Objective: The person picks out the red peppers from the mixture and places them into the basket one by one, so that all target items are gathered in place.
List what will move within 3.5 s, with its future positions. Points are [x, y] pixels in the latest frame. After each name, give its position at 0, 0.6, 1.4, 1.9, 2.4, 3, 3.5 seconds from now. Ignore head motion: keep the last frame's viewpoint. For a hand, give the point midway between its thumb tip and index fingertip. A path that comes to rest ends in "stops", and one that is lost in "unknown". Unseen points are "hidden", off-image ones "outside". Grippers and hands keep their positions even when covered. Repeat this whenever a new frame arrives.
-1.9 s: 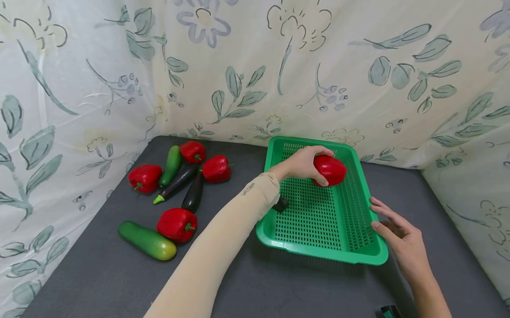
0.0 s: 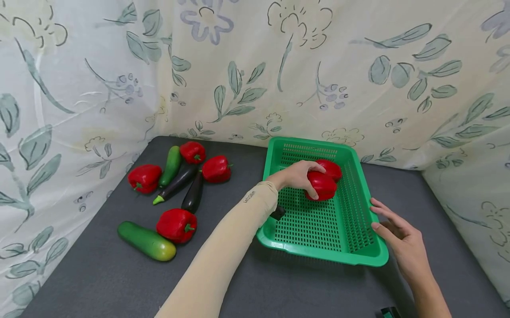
red bell pepper: [321, 186] [323, 189] [329, 197] stops
left hand: [324, 184] [327, 186] [330, 194] [332, 191] [331, 191] [327, 182] [318, 172]

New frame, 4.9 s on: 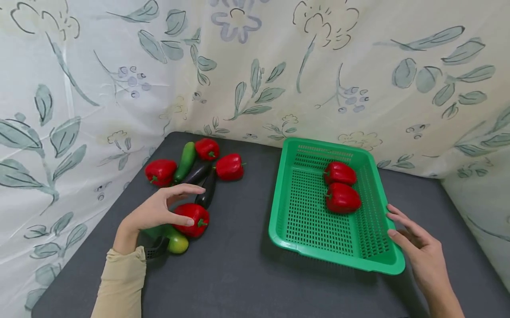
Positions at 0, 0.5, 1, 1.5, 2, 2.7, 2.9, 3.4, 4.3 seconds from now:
red bell pepper: [191, 220] [191, 220] [191, 220] [193, 219] [194, 217] [195, 207] [195, 205] [196, 200] [199, 196]
left hand: [198, 206] [200, 216] [199, 219] [200, 217] [199, 213] [196, 201] [195, 198] [194, 193] [195, 188]

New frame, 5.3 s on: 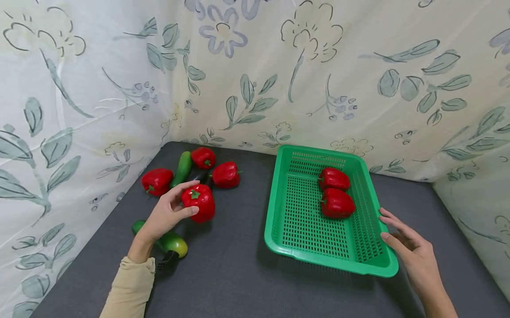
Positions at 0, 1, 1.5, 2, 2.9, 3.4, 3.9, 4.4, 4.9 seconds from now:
red bell pepper: [198, 203] [225, 184] [252, 171] [286, 174] [327, 197] [336, 207] [342, 212] [346, 216] [351, 219]
left hand: [198, 196] [224, 178] [254, 165] [290, 170] [335, 192] [345, 202] [348, 208] [352, 212] [357, 214]

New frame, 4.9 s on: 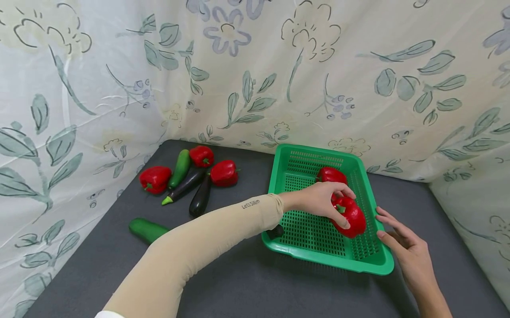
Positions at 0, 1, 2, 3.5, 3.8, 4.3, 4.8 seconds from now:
red bell pepper: [348, 217] [344, 231] [342, 237] [340, 229] stops
left hand: [353, 213] [347, 227] [342, 231] [339, 223] stops

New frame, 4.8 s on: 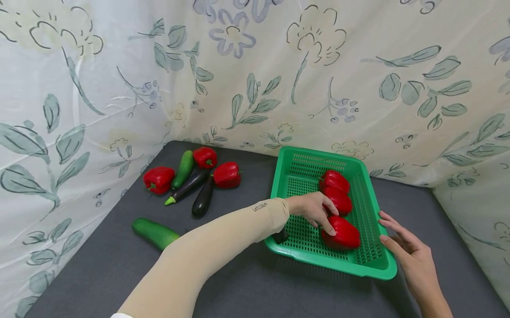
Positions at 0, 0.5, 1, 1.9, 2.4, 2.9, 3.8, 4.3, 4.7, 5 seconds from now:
left hand: [339, 226] [337, 220] [300, 182] [160, 163] [155, 167] [161, 175] [159, 177] [156, 173] [156, 168] [155, 167]

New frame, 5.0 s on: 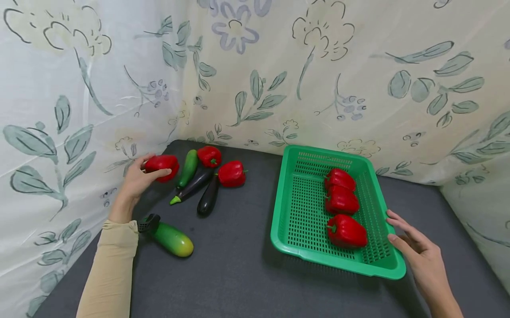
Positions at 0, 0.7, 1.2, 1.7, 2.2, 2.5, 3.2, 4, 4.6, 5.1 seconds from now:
red bell pepper: [162, 168] [165, 163] [173, 161] [181, 160] [185, 161] [187, 161] [195, 159] [205, 159] [212, 162] [216, 161]
left hand: [161, 160] [164, 156] [173, 155] [181, 155] [186, 156] [188, 156] [197, 156] [208, 157] [214, 160] [219, 160]

